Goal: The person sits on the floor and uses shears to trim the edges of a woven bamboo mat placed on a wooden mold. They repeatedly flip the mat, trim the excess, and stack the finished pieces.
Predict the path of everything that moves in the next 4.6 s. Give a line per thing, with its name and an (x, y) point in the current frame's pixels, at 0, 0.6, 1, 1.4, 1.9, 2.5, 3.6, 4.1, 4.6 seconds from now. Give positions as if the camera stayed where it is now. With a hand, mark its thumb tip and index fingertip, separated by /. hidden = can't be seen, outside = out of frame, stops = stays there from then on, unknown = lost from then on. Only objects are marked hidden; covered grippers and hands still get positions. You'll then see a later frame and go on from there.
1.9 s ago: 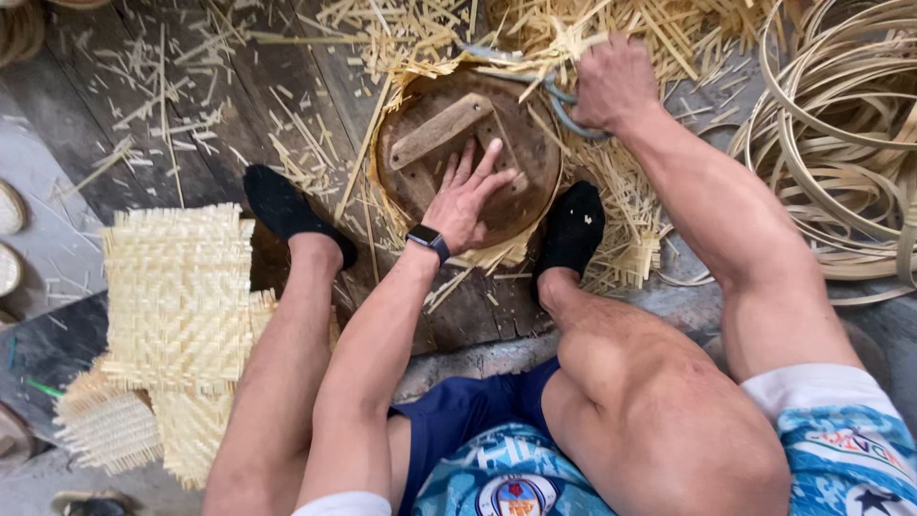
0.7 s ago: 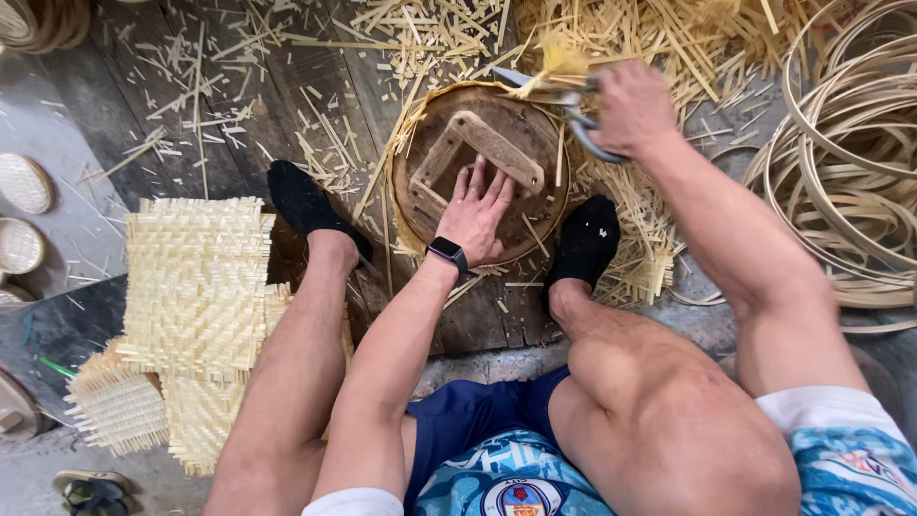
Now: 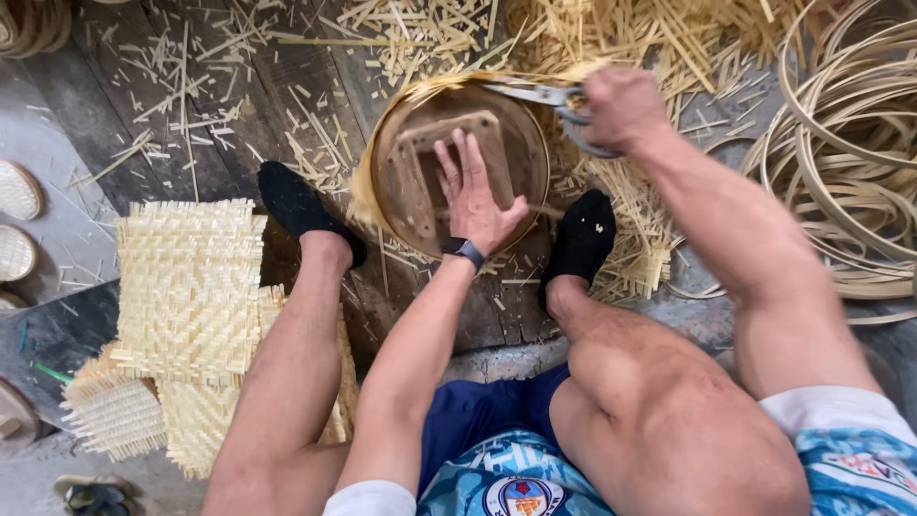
metal shears: (566, 100) (583, 101) (593, 110) (575, 114) (590, 104) (578, 94) (684, 52) (669, 51) (669, 51)
round wooden mold: (460, 169) (464, 164) (462, 168) (462, 168) (467, 162) (477, 161) (489, 175) (493, 170) (471, 164)
woven bamboo tray with rim: (457, 168) (462, 162) (461, 165) (462, 165) (467, 160) (477, 161) (490, 174) (494, 169) (471, 163)
left hand: (522, 200)/(465, 133) (507, 229)/(499, 150) (487, 242)/(510, 172) (475, 240)/(514, 183) (524, 209)/(491, 150) (512, 232)/(508, 162) (507, 89)/(506, 80) (529, 78)/(522, 69) (403, 115)/(395, 117)
right hand: (597, 102)/(607, 102) (619, 101)/(627, 102) (604, 107)/(632, 113) (590, 101)/(615, 102) (603, 98)/(634, 98) (627, 89)/(622, 73) (657, 126)/(712, 78) (566, 151)/(572, 153) (553, 177)/(559, 167)

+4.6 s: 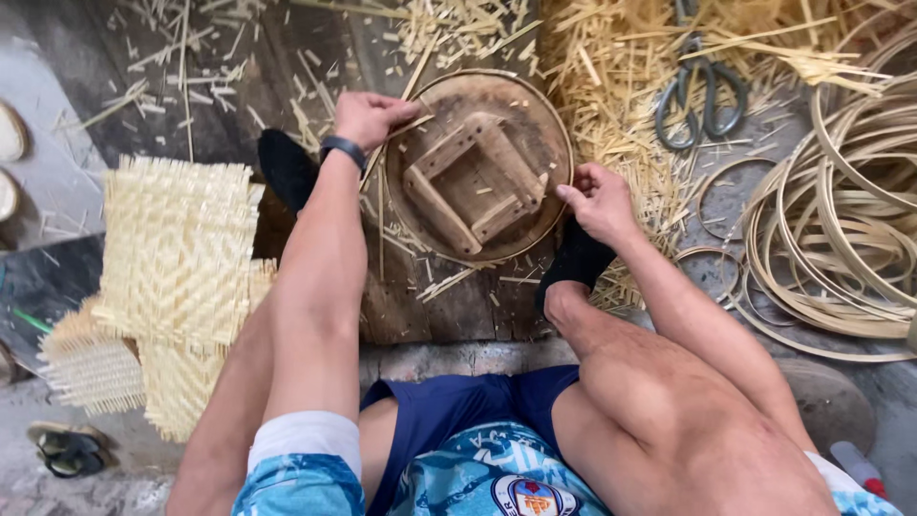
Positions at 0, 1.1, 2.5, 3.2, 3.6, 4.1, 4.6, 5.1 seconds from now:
round wooden mold: (477, 168) (483, 149) (691, 223) (480, 184) (460, 158) (443, 243) hidden hidden
woven bamboo tray with rim: (477, 166) (488, 143) hidden hidden hidden hidden hidden hidden
woven bamboo mat: (178, 249) (178, 249) (178, 249) (196, 250) (186, 242) (356, 132) (495, 124) (495, 138)
left hand: (412, 109)/(403, 109) (478, 236)/(477, 235) unknown
right hand: (559, 191)/(567, 181) (565, 182)/(573, 186) (737, 225)/(713, 166) (613, 140)/(558, 113) (556, 194)/(552, 176) (599, 153)/(549, 158) (577, 157)/(581, 142) (483, 218)/(469, 170)

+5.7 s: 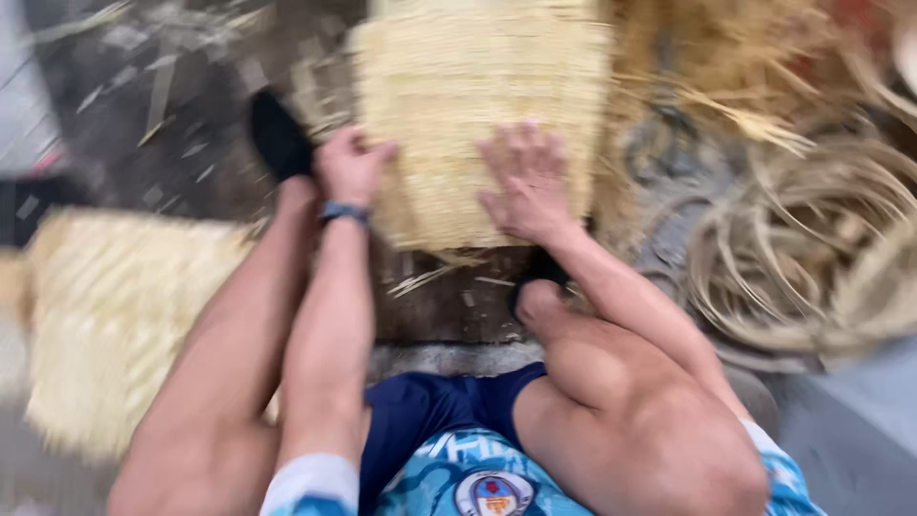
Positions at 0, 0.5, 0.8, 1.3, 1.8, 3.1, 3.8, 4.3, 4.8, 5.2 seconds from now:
woven bamboo mat: (480, 126) (459, 103) (480, 114) (480, 114) (480, 114) (480, 114) (480, 114) (491, 77) (489, 76) (478, 112)
bamboo hoop: hidden outside outside (560, 109) (485, 99) (482, 87) (482, 89) (483, 92) (487, 90) (486, 111)
left hand: (389, 144)/(369, 137) (378, 137)/(330, 109) (449, 114)/(418, 78) (333, 76)/(379, 66) (307, 83)/(332, 110) (384, 103)/(374, 90) (390, 103)/(377, 90) outside outside outside
right hand: (482, 195)/(485, 137) (859, 284)/(880, 293) (817, 300)/(815, 304) (818, 79)/(765, 94) (649, 32)/(635, 61) (576, 78)/(587, 69) (576, 79)/(586, 62) (441, 200)/(427, 151) (459, 151)/(439, 116) outside

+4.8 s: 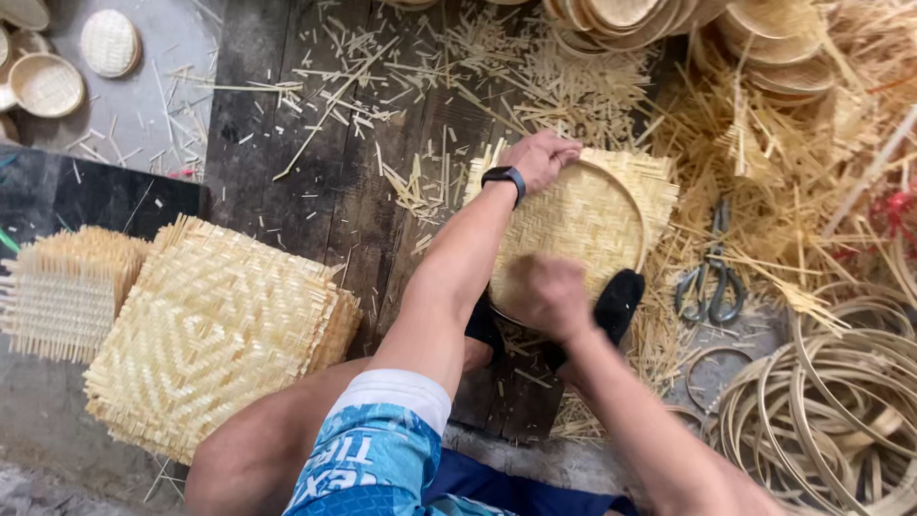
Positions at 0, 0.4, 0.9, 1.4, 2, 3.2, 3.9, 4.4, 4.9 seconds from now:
round wooden mold: hidden hidden hidden hidden hidden hidden (556, 291) (545, 327) (550, 319)
woven bamboo mat: (573, 232) (556, 253) (563, 255) (554, 264) (553, 264) (549, 301) (576, 300) (571, 327) (590, 323)
bamboo hoop: (565, 241) (562, 257) (568, 256) (561, 263) (566, 263) (549, 286) (556, 291) (546, 324) (550, 319)
left hand: (573, 158)/(577, 152) (580, 159)/(575, 167) (591, 156)/(564, 169) (579, 152)/(565, 152) (494, 183)/(498, 225) (456, 235)/(464, 254) (496, 258)/(493, 241) (574, 274)/(565, 240) (582, 271)/(577, 233)
right hand: (531, 281)/(525, 250) (594, 172)/(590, 171) (644, 193)/(626, 209) (636, 185)/(644, 180) (523, 172)/(550, 178) (645, 292)/(621, 286) (632, 294)/(626, 292) (598, 314)/(616, 320) (601, 307)/(626, 326)

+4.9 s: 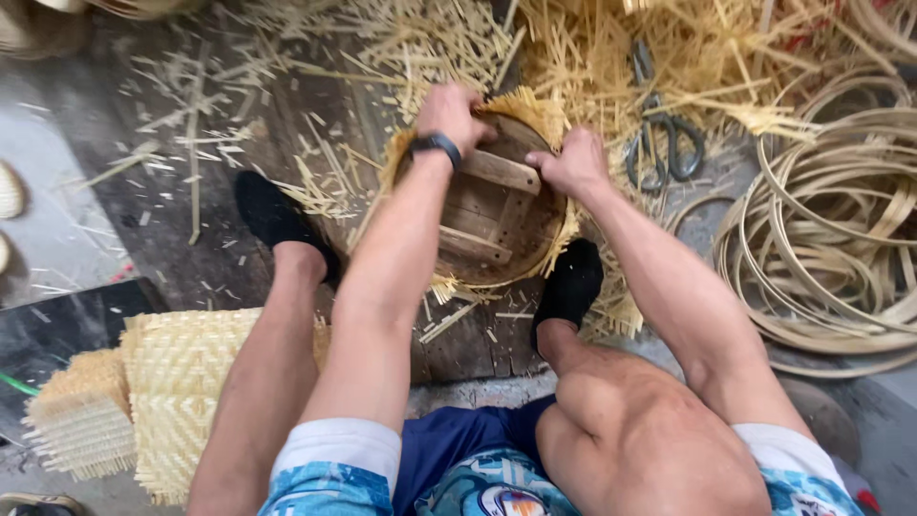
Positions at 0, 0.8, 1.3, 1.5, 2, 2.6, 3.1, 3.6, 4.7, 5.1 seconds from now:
metal shears: (656, 126) (656, 126) (643, 131) (634, 160) (564, 171) (575, 153) (573, 146) (591, 142) (545, 144) (548, 144)
round wooden mold: (484, 198) (477, 215) (470, 205) (462, 190) (458, 190) (460, 190) (461, 184) (454, 189) (459, 200) (461, 202)
woven bamboo mat: (484, 193) (479, 212) (472, 204) (467, 191) (461, 191) (461, 191) (461, 188) (452, 191) (456, 202) (458, 204)
bamboo hoop: (484, 198) (477, 215) (470, 205) (462, 190) (458, 190) (460, 190) (461, 184) (454, 189) (459, 200) (461, 202)
left hand: (490, 133)/(469, 94) (467, 227)/(425, 188) (530, 205)/(467, 159) (518, 211)/(493, 154) (515, 214)/(490, 155) (503, 226)/(496, 161) (493, 239)/(508, 181) (515, 204)/(455, 171) (497, 263)/(485, 200) (482, 272)/(488, 208)
right hand: (531, 159)/(565, 165) (496, 208)/(492, 154) (646, 178)/(676, 158) (633, 212)/(652, 194) (582, 190)/(612, 175) (600, 157)/(611, 152) (591, 149)/(609, 142) (592, 167)/(615, 159) (576, 158)/(584, 134) (567, 149)/(587, 137)

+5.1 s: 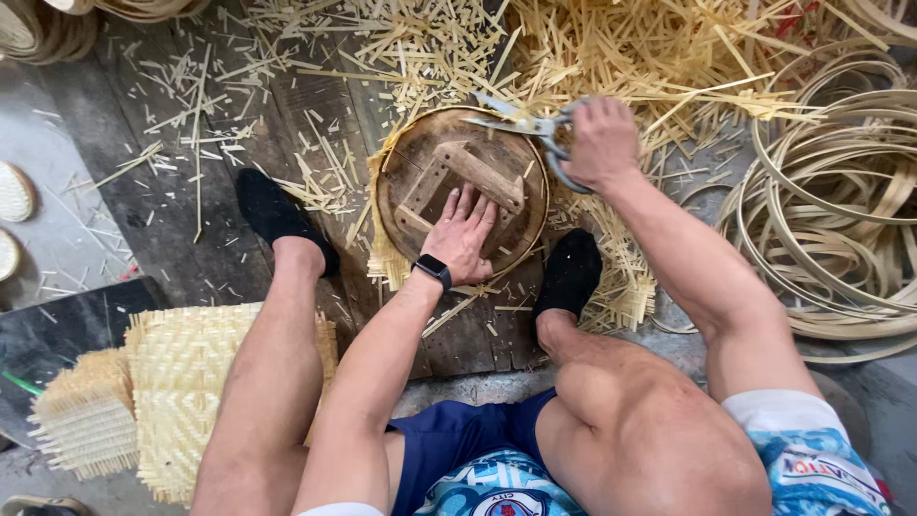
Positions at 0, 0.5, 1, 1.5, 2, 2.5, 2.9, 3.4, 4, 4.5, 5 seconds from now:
metal shears: (545, 129) (553, 134) (537, 119) (525, 117) (520, 111) (530, 115) (530, 122) (537, 115) (548, 129) (529, 117) (532, 126)
left hand: (485, 263)/(489, 199) (511, 187)/(435, 158) (505, 219)/(462, 150) (491, 238)/(480, 164) (475, 245)/(496, 179) (517, 205)/(461, 163) (511, 230)/(475, 170) (497, 250)/(484, 180) (469, 267)/(490, 200) (457, 266)/(496, 206) (453, 250)/(494, 224)
right hand: (568, 135)/(589, 122) (570, 149)/(597, 123) (559, 137)/(578, 113) (544, 122)/(566, 104) (542, 112)/(570, 103) (560, 119)/(572, 105) (557, 118)/(579, 107) (560, 124)/(581, 111) (574, 128)/(597, 135) (565, 119)/(576, 109) (564, 135)/(584, 112)

